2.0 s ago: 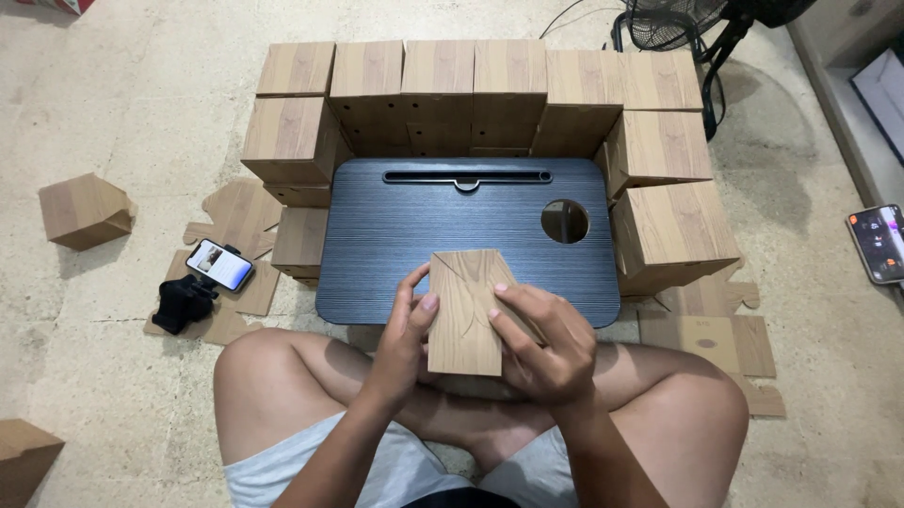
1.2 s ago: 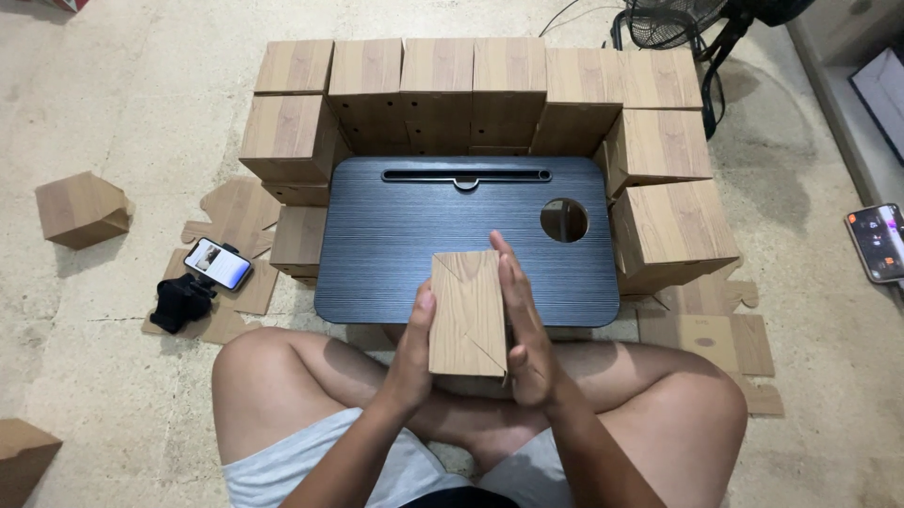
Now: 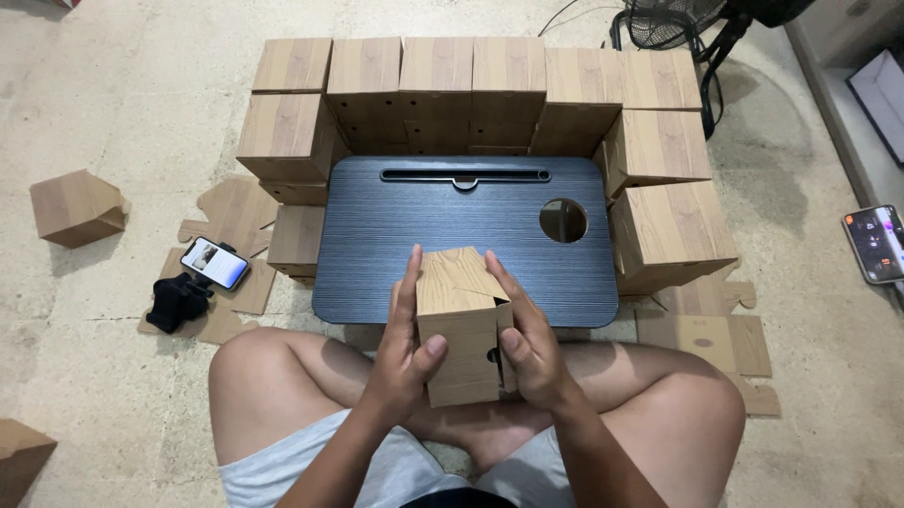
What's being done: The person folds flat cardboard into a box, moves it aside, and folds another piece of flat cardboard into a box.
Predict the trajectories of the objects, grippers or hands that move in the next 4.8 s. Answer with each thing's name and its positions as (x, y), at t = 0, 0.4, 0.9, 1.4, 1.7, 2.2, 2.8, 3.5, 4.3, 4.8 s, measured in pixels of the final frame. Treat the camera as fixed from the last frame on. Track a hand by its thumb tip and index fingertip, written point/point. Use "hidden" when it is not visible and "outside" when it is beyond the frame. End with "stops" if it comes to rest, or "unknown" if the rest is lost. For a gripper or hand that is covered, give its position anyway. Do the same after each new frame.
wood-grain cardboard box: (460, 322) (464, 322) (464, 325) (437, 300) (442, 304) (268, 231) (299, 206) stops
flat die-cut cardboard sheet: (710, 344) (710, 344) (710, 344) (710, 344) (710, 344) (710, 344) (710, 344) (710, 344) (713, 326) (715, 326)
left hand: (442, 336)/(413, 252) (450, 339)/(416, 252) (448, 343)/(419, 257) (447, 358)/(372, 280) (456, 363)/(410, 326) (307, 267)/(228, 252) (317, 258)/(258, 236) (284, 259)/(260, 243) (446, 259)/(435, 233) (444, 258)/(431, 234)
right hand: (506, 332)/(490, 259) (512, 343)/(489, 260) (515, 340)/(492, 260) (464, 355)/(474, 270) (443, 368)/(459, 292) (450, 354)/(458, 283) (448, 351)/(445, 284) (767, 323)/(759, 309) (718, 319)/(771, 322) (767, 330)/(776, 333)

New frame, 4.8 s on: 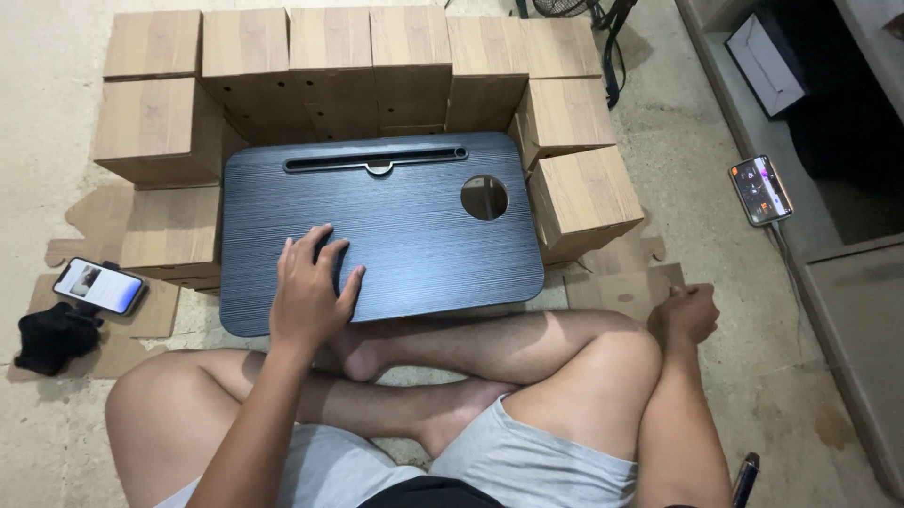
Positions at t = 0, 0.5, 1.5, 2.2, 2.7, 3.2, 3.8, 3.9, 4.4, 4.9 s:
flat die-cut cardboard sheet: (634, 295) (707, 275) (437, 256) (399, 261) (393, 260) (379, 263) (377, 264) (377, 263) (380, 263) (388, 260)
left hand: (361, 269)/(344, 244) (360, 272)/(346, 248) (295, 302)/(308, 289) (299, 255)/(256, 231) (387, 284)/(354, 236) (394, 267)/(364, 228) (403, 279)/(378, 235) (402, 279)/(378, 234) (407, 278)/(381, 234) (349, 281)/(327, 249)
right hand: (678, 293)/(685, 293) (780, 279)/(792, 284) (448, 303)/(453, 253) (449, 282)/(490, 226) (501, 251)/(527, 199) (398, 318)/(405, 259) (406, 289)/(432, 234) (405, 287)/(432, 233) (406, 335)/(426, 257) (481, 280)/(480, 234)

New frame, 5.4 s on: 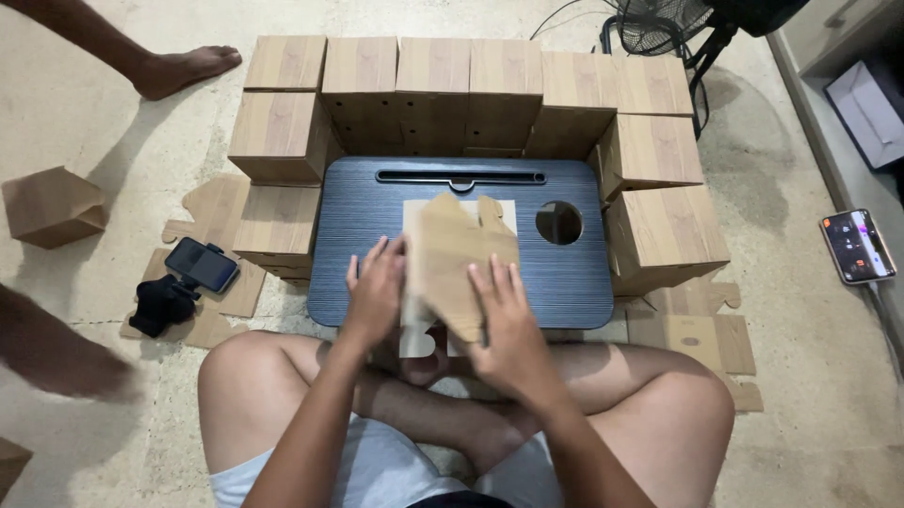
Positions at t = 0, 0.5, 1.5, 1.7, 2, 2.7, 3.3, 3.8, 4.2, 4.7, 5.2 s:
flat die-cut cardboard sheet: (459, 271) (457, 271) (453, 269) (465, 271) (468, 274) (470, 275) (487, 273) (489, 272) (488, 273) (477, 271) (464, 269)
left hand: (403, 259)/(408, 238) (461, 299)/(456, 263) (485, 299)/(447, 253) (491, 312)/(475, 266) (488, 313)/(481, 272) (404, 256)/(382, 243) (483, 312)/(457, 272) (498, 297)/(457, 244) (491, 354)/(451, 296) (407, 311)/(394, 268) (421, 301)/(401, 272)
right hand: (467, 339)/(473, 267) (453, 360)/(477, 289) (492, 286)/(519, 245) (529, 285)/(548, 238) (535, 303)/(546, 257) (486, 306)/(483, 271) (484, 308)/(465, 279) (484, 306)/(467, 279) (485, 308)/(456, 283) (492, 319)/(495, 249) (555, 325)/(580, 338)

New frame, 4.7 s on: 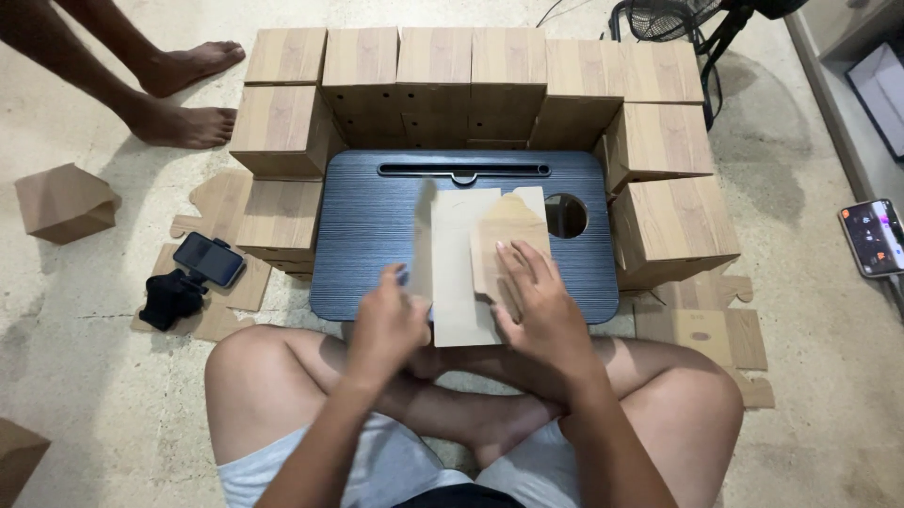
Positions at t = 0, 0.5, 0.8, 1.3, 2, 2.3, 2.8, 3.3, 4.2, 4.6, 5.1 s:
flat die-cut cardboard sheet: (482, 265) (469, 263) (469, 264) (463, 264) (462, 267) (465, 266) (464, 265) (468, 266) stops
left hand: (412, 305)/(398, 263) (425, 296)/(405, 266) (511, 303)/(513, 252) (515, 305)/(509, 266) (512, 295)/(506, 267) (489, 280)/(498, 262) (473, 295)/(461, 261) (406, 284)/(417, 267) (416, 299)/(401, 237) (413, 298)/(402, 243) (363, 276)/(374, 261)
right hand: (497, 313)/(500, 243) (560, 319)/(586, 333) (547, 354)/(545, 282) (544, 304)/(541, 274) (568, 301)/(563, 274) (520, 350)/(499, 298) (488, 299)/(514, 259) (493, 327)/(463, 306) (459, 303)/(468, 254) (460, 300)/(463, 263) (406, 344)/(397, 291)

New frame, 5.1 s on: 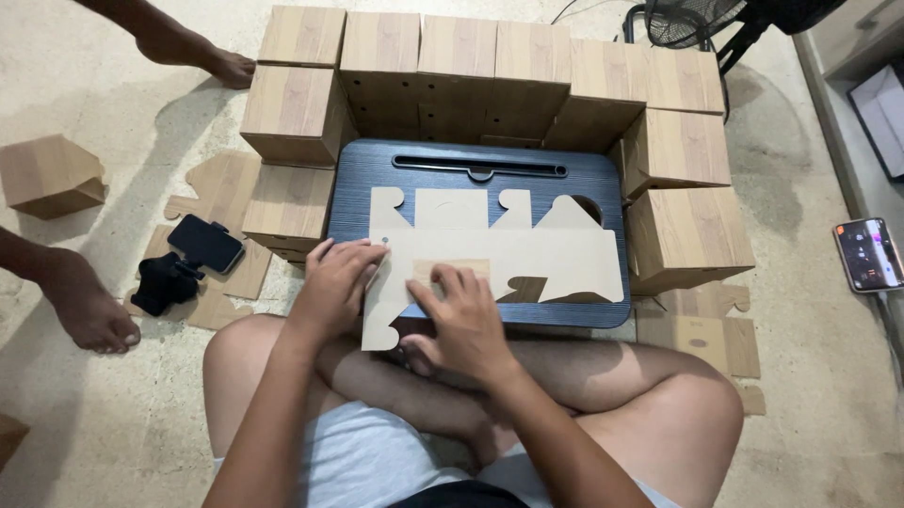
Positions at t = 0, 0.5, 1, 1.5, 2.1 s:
flat die-cut cardboard sheet: (489, 261) (488, 257) (490, 255) (484, 263) (449, 263)
left hand: (375, 267)/(387, 252) (386, 293)/(368, 231) (376, 282)/(374, 243) (429, 297)/(446, 279) (470, 316)/(479, 284)
right hand: (416, 339)/(411, 284) (392, 295)/(411, 272) (416, 311)/(409, 263) (456, 345)/(455, 333) (563, 297)/(544, 276)

